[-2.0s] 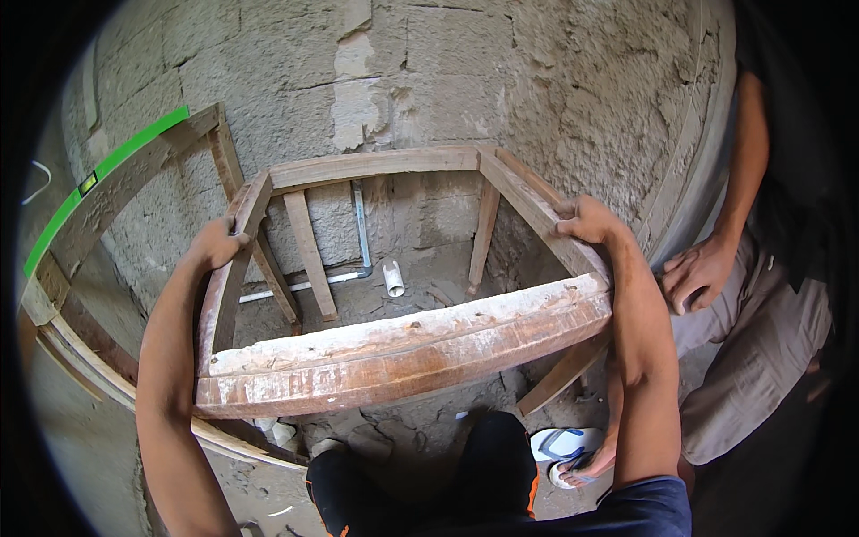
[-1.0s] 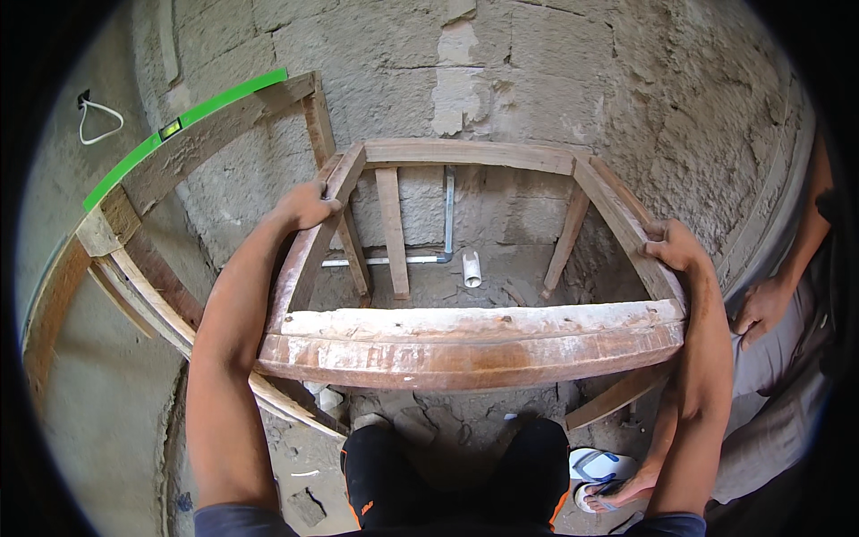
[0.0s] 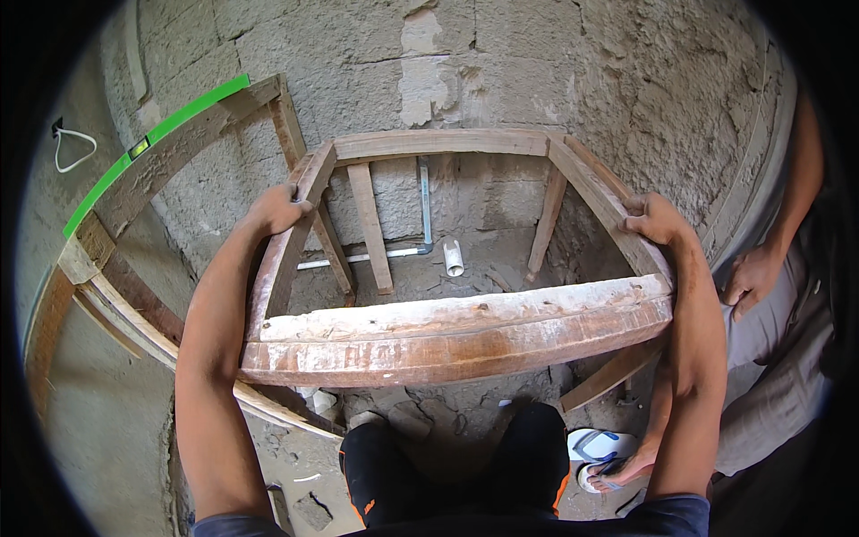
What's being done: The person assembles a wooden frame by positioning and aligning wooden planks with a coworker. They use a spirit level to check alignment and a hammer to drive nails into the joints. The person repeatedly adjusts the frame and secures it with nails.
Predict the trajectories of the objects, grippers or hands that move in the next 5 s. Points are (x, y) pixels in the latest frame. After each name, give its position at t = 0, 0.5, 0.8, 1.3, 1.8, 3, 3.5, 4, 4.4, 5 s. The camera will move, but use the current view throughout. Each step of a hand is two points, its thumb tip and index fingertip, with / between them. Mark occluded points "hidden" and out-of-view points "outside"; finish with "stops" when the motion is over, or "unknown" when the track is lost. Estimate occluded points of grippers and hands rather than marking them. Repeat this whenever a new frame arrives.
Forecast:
rectangular wooden frame with one white-stained side: (463, 310) (462, 310) (462, 308) (463, 309) (461, 310) (460, 311) (467, 307) (464, 301) (468, 295) (473, 291)
right hand: (626, 227)/(625, 212) (627, 228)/(629, 217) (629, 229)/(631, 217) (627, 229)/(627, 213) (627, 229)/(627, 215) (627, 226)/(627, 213) (625, 225)/(628, 210) (621, 224)/(620, 201) (617, 221)/(614, 201) (614, 220)/(618, 184)

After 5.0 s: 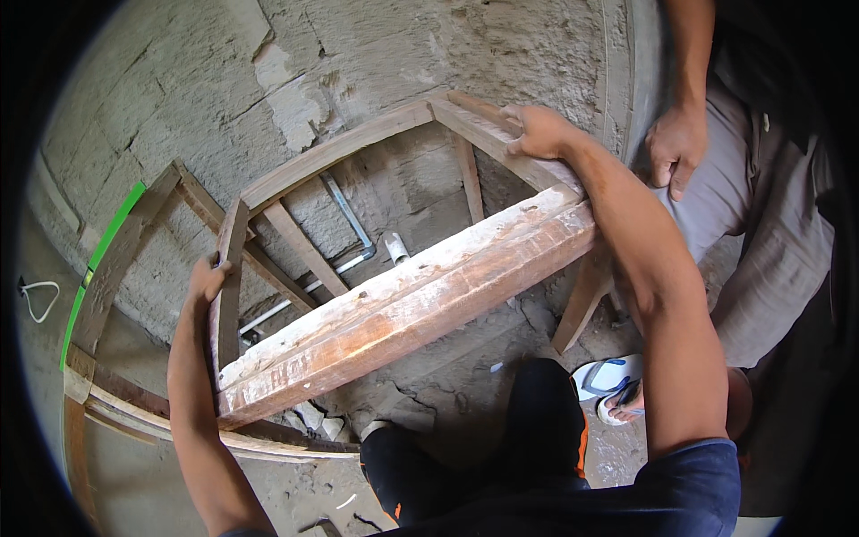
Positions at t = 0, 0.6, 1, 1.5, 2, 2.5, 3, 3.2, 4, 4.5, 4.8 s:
rectangular wooden frame with one white-stained side: (400, 278) (388, 287) (390, 266) (390, 257) (391, 288) (396, 276) (397, 275) (397, 274) (397, 278) (391, 281) (389, 287)
left hand: (230, 266)/(225, 261) (208, 253)/(210, 267) (197, 250)/(199, 258) (210, 269)/(210, 258) (235, 263)/(216, 279) (231, 273)/(221, 286) stops
right hand: (510, 152)/(503, 115) (530, 145)/(515, 114) (541, 135)/(521, 109) (542, 132)/(521, 110) (526, 147)/(515, 112) (512, 150)/(505, 113) (509, 150)/(503, 114) (510, 150)/(503, 114) (512, 149)/(505, 114) stops

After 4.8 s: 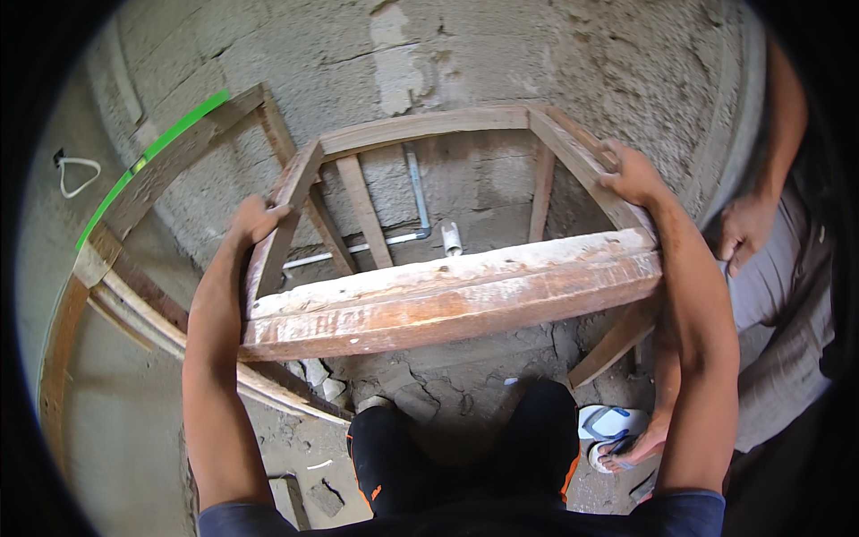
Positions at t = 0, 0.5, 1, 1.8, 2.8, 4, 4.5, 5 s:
rectangular wooden frame with one white-stained side: (447, 271) (448, 271) (444, 268) (441, 258) (451, 271) (442, 251) (427, 257) (430, 258)
left hand: (287, 210)/(272, 214) (292, 209)/(275, 211) (298, 208)/(277, 209) (298, 203)/(280, 205) (290, 208)/(274, 216) (291, 189)/(267, 200) (258, 283)/(269, 275) (260, 317)/(275, 295)
right hand: (603, 181)/(604, 148) (609, 182)/(605, 150) (614, 181)/(607, 150) (620, 176)/(609, 147) (603, 180)/(602, 151) (619, 175)/(609, 147) stops

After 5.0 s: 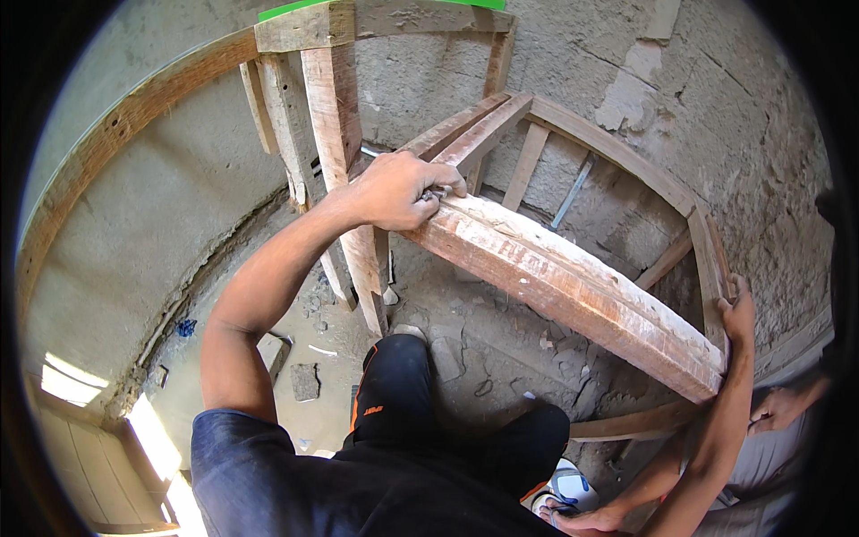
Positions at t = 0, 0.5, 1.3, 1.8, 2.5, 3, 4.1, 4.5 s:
rectangular wooden frame with one white-stained side: (580, 259) (581, 257) (579, 264) (599, 281) (579, 272) (587, 267) (605, 308) (599, 343)
left hand: (431, 199)/(455, 192) (426, 197)/(441, 193) (419, 199)/(433, 197) (411, 188)/(428, 184) (471, 156)/(452, 135) (479, 136)/(452, 124) (467, 64)/(447, 69) (345, 261)/(359, 236)

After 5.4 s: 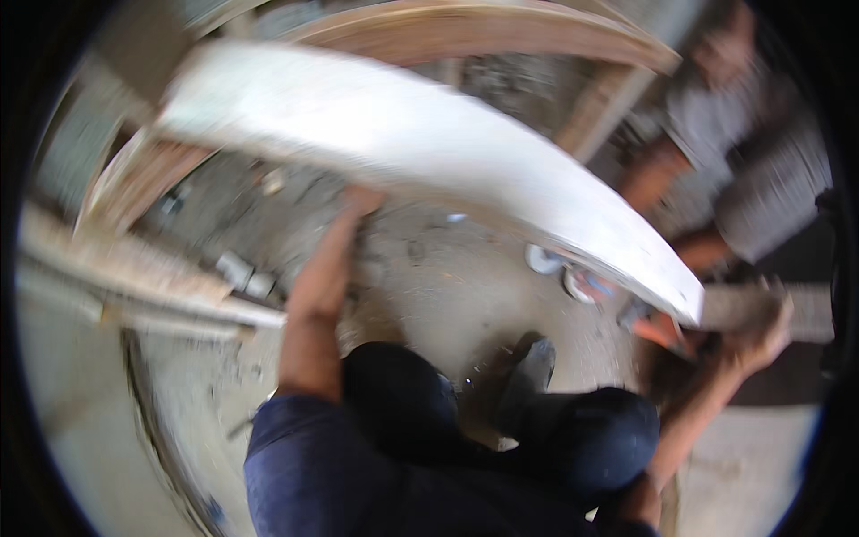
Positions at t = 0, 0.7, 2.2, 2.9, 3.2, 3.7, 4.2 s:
rectangular wooden frame with one white-stained side: (450, 148) (465, 211) (621, 180) (617, 200) (623, 203) (621, 234) (625, 222)
claw hammer with wooden handle: hidden (585, 156) (585, 156) (585, 156) (597, 188) (617, 256) (659, 273)
left hand: (384, 192)/(380, 182) (381, 303)/(388, 60) (776, 144)/outside (639, 128)/(542, 4) (614, 139)/(526, 32) (588, 162)/(551, 113) (618, 158)/(579, 104)
right hand: (784, 300)/(774, 275) (676, 249)/(674, 231) (571, 195)/(569, 196) (560, 174)/(567, 169) (563, 205)/(562, 205) (570, 262)/(564, 260) (614, 257)/(606, 267)

